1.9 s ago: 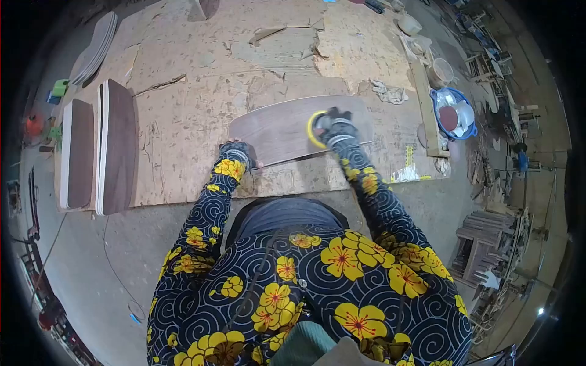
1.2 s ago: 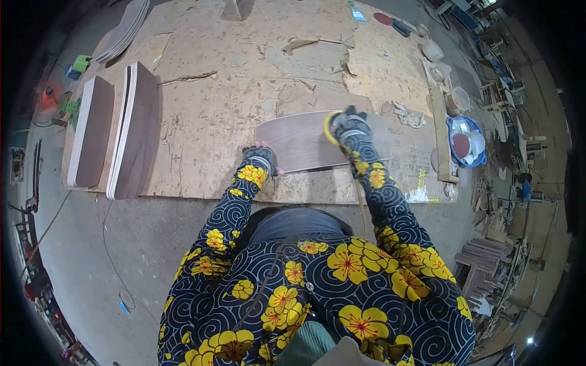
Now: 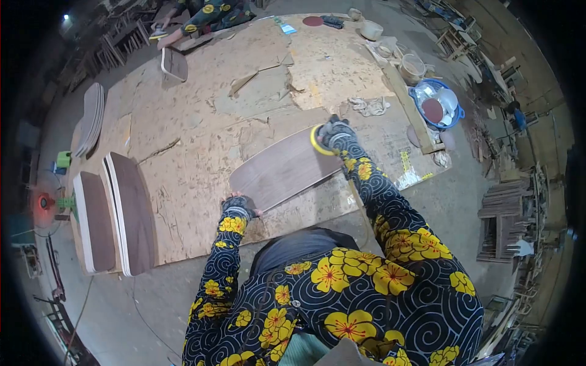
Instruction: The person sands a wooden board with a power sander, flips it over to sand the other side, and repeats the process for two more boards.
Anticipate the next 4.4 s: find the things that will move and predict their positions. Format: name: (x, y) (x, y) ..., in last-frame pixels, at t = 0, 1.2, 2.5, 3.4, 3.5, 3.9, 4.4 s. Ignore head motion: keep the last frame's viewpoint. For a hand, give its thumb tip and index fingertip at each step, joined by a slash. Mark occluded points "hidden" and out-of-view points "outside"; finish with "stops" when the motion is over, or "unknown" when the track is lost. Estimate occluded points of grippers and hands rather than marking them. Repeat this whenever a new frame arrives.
curved wooden board: (286, 170) (308, 155) (274, 182) (265, 190) (260, 195) (252, 197) (250, 198)
power sander with yellow pad: (326, 138) (357, 144) (328, 164) (314, 153) (313, 156) stops
left hand: (260, 214)/(241, 194) (296, 141)/(272, 134) (250, 200)/(238, 197) (252, 221)/(221, 197) (251, 222)/(218, 196) (249, 226)/(214, 197) (247, 228)/(213, 199)
right hand: (321, 141)/(325, 123) (354, 143)/(359, 130) (326, 167)/(334, 147) (312, 164)/(321, 145) (304, 163)/(312, 144) (304, 160)/(310, 143) (296, 164)/(301, 149)

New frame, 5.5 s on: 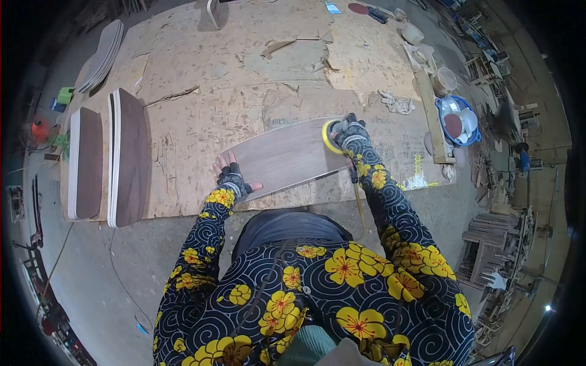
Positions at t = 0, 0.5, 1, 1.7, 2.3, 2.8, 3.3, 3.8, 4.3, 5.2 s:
power sander with yellow pad: (338, 135) (314, 137) (343, 132) (308, 125) (313, 126) (356, 133) (339, 134) (337, 135) (321, 134) (314, 134)
right hand: (333, 135)/(348, 120) (311, 140)/(317, 122) (337, 131)/(348, 120) (305, 122)/(315, 110) (309, 123)/(320, 110) (349, 132)/(353, 130) (333, 133)/(347, 118) (335, 138)/(337, 123) (317, 135)/(328, 120) (312, 136)/(319, 117)

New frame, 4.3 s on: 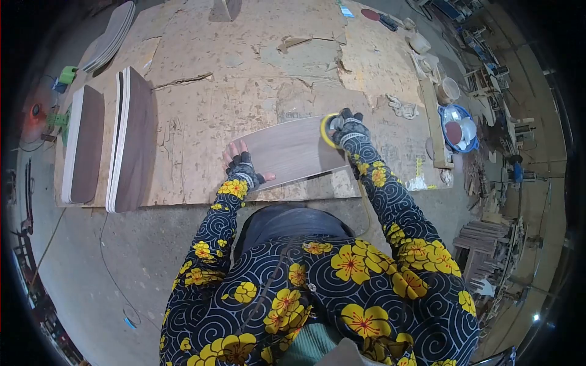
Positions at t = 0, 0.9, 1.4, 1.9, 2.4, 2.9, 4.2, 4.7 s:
curved wooden board: (293, 149) (294, 151) (293, 150) (302, 148) (302, 147) (306, 148) (302, 148) (299, 150)
power sander with yellow pad: (336, 130) (330, 129) (345, 126) (306, 129) (358, 129) (359, 131) (355, 129) (352, 136)
right hand: (333, 130)/(343, 117) (329, 131)/(336, 114) (342, 123)/(351, 113) (305, 123)/(309, 112) (357, 128)/(366, 118) (356, 131)/(366, 118) (349, 128)/(360, 117) (348, 136)/(361, 121)

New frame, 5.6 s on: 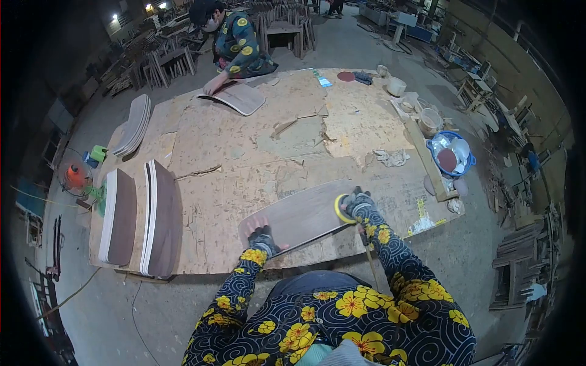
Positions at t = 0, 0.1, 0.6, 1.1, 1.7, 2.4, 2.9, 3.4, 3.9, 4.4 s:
curved wooden board: (300, 216) (301, 215) (301, 214) (297, 217) (289, 219) (299, 216) (302, 217) (318, 205) (317, 204) (317, 211)
power sander with yellow pad: (348, 208) (339, 211) (333, 214) (336, 210) (319, 204) (314, 200) (340, 194) (358, 211) (397, 223) (374, 212)
left hand: (286, 246)/(261, 217) (293, 243)/(268, 214) (276, 221)/(257, 207) (269, 217)/(254, 211) (266, 215)/(254, 208) (265, 215)/(254, 209) (263, 215)/(253, 206) (313, 208)/(304, 188) (360, 206)/(358, 189) (310, 189)/(296, 192)
right hand: (340, 208)/(354, 193) (334, 217)/(345, 196) (329, 219)/(338, 200) (333, 213)/(338, 202) (313, 207)/(327, 193) (314, 200)/(321, 185) (337, 197)/(344, 184) (357, 214)/(361, 199) (395, 228)/(405, 216) (374, 216)/(380, 201)

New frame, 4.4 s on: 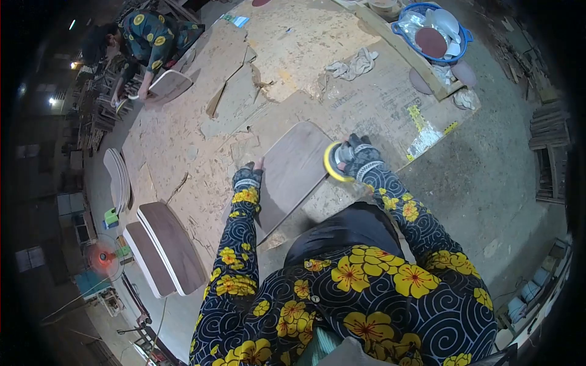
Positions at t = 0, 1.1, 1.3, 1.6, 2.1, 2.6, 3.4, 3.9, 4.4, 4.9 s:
curved wooden board: (284, 177) (306, 191) (309, 202) (313, 203) (322, 205) stops
power sander with yellow pad: (342, 160) (395, 196) (382, 234) (367, 237) (378, 228) (385, 233) (371, 225) (372, 223) (364, 218) (369, 216)
left hand: (262, 161)/(253, 167) (322, 173)/(309, 162) (337, 196)/(326, 175) (336, 191)/(320, 178) (336, 187)/(322, 177) stops
right hand: (342, 166)/(346, 142) (391, 202)/(406, 188) (376, 238)/(394, 229) (360, 238)/(378, 234) (371, 231)/(388, 224) (377, 235)/(394, 232) (363, 229)/(381, 223) (365, 223)/(386, 218) (357, 221)/(376, 216) (358, 218)/(377, 211)

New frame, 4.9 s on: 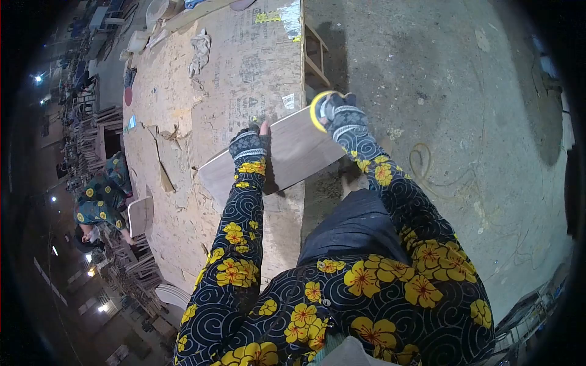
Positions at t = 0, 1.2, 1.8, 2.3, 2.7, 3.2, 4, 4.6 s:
power sander with yellow pad: (328, 110) (333, 124) (320, 129) (307, 140) (309, 143) (330, 139) (334, 130) (316, 145)
right hand: (321, 122)/(329, 100) (325, 138)/(333, 114) (318, 139)/(321, 115) (309, 154)/(307, 131) (311, 157)/(314, 133) (330, 149)/(337, 126) (330, 145)/(334, 120) (317, 155)/(322, 129)

